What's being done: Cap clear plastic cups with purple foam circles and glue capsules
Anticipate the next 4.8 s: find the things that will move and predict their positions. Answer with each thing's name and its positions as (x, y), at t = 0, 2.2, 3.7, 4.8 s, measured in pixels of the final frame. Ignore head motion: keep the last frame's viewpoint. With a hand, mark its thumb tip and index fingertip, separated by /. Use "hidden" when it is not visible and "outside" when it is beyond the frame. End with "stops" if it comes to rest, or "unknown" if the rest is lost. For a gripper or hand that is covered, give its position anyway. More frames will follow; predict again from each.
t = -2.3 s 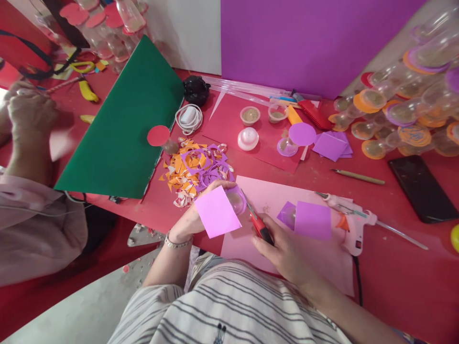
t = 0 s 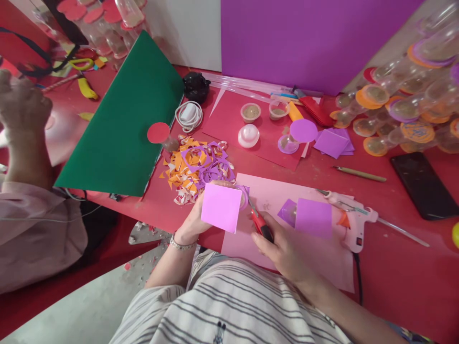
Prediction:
left hand: (234, 210)/(231, 189) (234, 213)/(227, 190) (235, 212)/(231, 190) (231, 219)/(230, 194)

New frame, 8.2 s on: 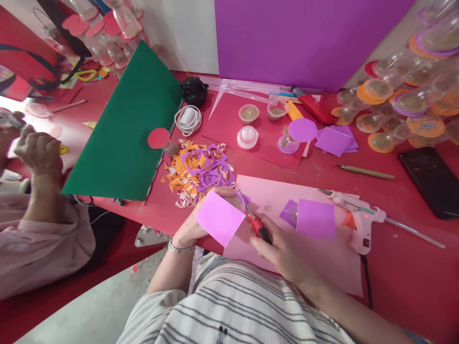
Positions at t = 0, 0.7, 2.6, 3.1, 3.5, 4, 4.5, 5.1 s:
red-handled scissors: (254, 221) (257, 219) (249, 219) (294, 222) (304, 237) (288, 234) (410, 233) (379, 228)
clear cup hourglass with purple foam ends: (224, 213) (226, 206) (214, 211) (233, 208) (246, 225) (263, 250) (354, 239) (332, 236)
small purple foam scrap: hidden hidden hidden hidden hidden hidden (242, 203) (209, 177)
left hand: (225, 210)/(227, 195) (232, 211)/(226, 194) (215, 220)/(216, 195) (239, 228)/(236, 196) unknown
right hand: (251, 237)/(251, 234) (252, 233)/(253, 232) (244, 234)/(245, 230) (266, 238)/(272, 211) (271, 245)/(282, 217) (257, 255)/(262, 221) (315, 249)/(320, 220) (315, 250)/(332, 217)

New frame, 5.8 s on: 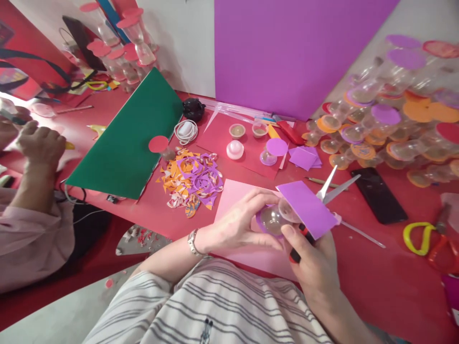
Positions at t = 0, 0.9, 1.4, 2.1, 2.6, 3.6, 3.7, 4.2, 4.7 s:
red-handled scissors: (316, 210) (315, 218) (295, 221) (282, 218) (254, 233) (247, 210) stops
clear cup hourglass with purple foam ends: (288, 213) (245, 201) (250, 238) (239, 234) (229, 170) (233, 179) (234, 179) (237, 180) (237, 181)
left hand: (285, 260)/(289, 205) (246, 231)/(240, 203) (241, 280)/(239, 237) (220, 266)/(243, 213) (234, 192)/(233, 160) (242, 187)/(236, 165) (243, 187)/(235, 166) (247, 190)/(237, 167) (246, 194)/(235, 171)
right hand: (279, 223)/(286, 216) (280, 224)/(297, 199) (268, 226)/(273, 216) (257, 223)/(262, 209) (242, 244)/(239, 225) (235, 213)/(235, 207) (236, 212)/(234, 206) (237, 212)/(235, 207) (236, 214)/(235, 210)

